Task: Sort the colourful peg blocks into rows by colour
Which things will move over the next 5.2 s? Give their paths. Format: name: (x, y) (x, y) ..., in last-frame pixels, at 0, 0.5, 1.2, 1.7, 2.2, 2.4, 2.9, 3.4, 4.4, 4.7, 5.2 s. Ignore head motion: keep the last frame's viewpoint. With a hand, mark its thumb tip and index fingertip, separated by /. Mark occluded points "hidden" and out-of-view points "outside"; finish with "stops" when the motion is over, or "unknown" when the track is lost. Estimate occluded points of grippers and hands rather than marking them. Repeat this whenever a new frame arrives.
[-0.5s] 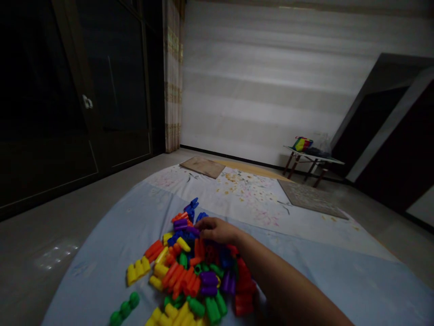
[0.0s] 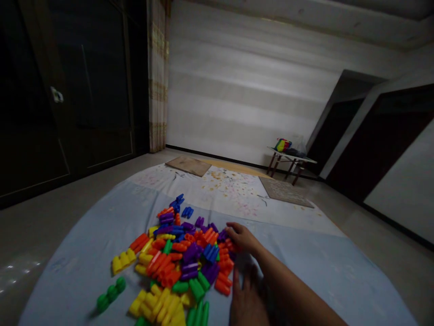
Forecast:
pile of colourful peg blocks: (180, 263) (178, 265) (188, 258) (188, 258) (188, 252) (190, 257) (180, 275) (184, 280) (186, 274) stops
left hand: (268, 302)/(267, 276) (272, 305)/(267, 277) (281, 296)/(263, 267) (199, 198)/(192, 190) (193, 210)/(189, 208) (199, 216)/(198, 214) (156, 225)/(154, 220) (162, 225)/(167, 220) unknown
right hand: (224, 227)/(223, 224) (222, 238)/(213, 227) (279, 284)/(277, 268) (276, 286)/(274, 269) (276, 285)/(274, 269) (275, 286)/(274, 269) (279, 287)/(276, 271) (280, 287)/(277, 271) (280, 286)/(277, 271) (281, 286)/(277, 269) (303, 286)/(297, 269)

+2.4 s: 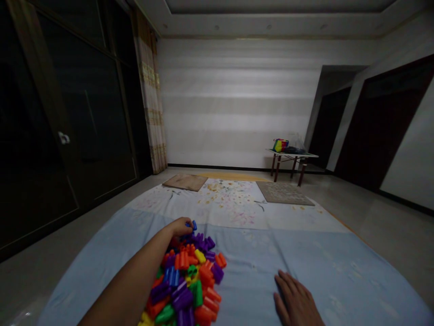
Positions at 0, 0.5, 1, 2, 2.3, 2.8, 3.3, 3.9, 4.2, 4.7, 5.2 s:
pile of colourful peg blocks: (183, 276) (170, 296) (174, 301) (176, 294) (176, 292) (175, 293) (175, 293) (175, 291) (179, 284) (177, 282) (174, 284)
left hand: (194, 232)/(193, 231) (147, 248)/(147, 243) (152, 247)/(159, 241) unknown
right hand: (276, 297)/(274, 279) (277, 298)/(275, 280) (279, 298)/(276, 280) (279, 296)/(276, 280) (279, 296)/(276, 278) (301, 293)/(296, 276) (350, 324)/(343, 299) (284, 300)/(280, 284) (285, 306)/(280, 291) stops

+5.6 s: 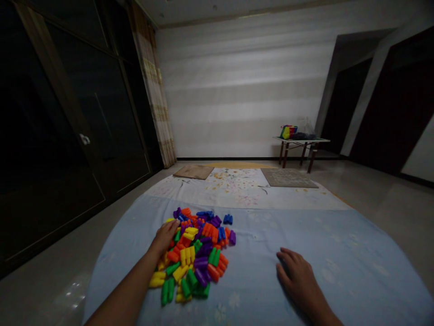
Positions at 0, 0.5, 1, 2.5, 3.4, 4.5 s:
pile of colourful peg blocks: (193, 251) (198, 251) (205, 252) (213, 252) (213, 256) (216, 251)
left hand: (178, 222)/(179, 222) (199, 222)/(197, 220) (232, 229)/(227, 221) (222, 217)/(223, 226) (177, 237)/(182, 236) (166, 247)/(167, 237)
right hand: (280, 267)/(276, 256) (279, 267)/(276, 256) (280, 267)/(277, 256) (279, 265)/(275, 255) (280, 267)/(276, 256) (192, 263)/(188, 252)

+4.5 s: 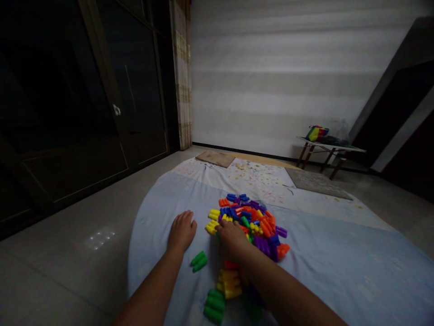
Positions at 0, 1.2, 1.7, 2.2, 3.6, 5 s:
pile of colourful peg blocks: (245, 237) (250, 236) (249, 234) (253, 233) (257, 244) (259, 243)
right hand: (222, 243)/(217, 232) (195, 301)/(189, 265) (218, 237)/(216, 230) (221, 232)/(225, 222) (226, 233)/(228, 226) (257, 274)/(258, 233)

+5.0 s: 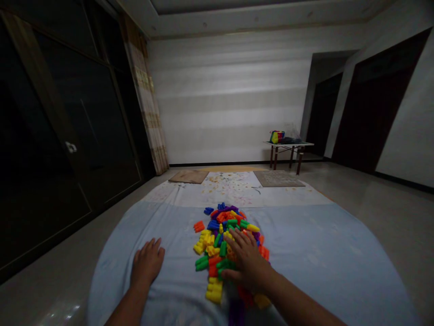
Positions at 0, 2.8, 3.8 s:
right hand: (224, 276)/(224, 237) (276, 250)/(274, 246) (276, 250)/(273, 244)

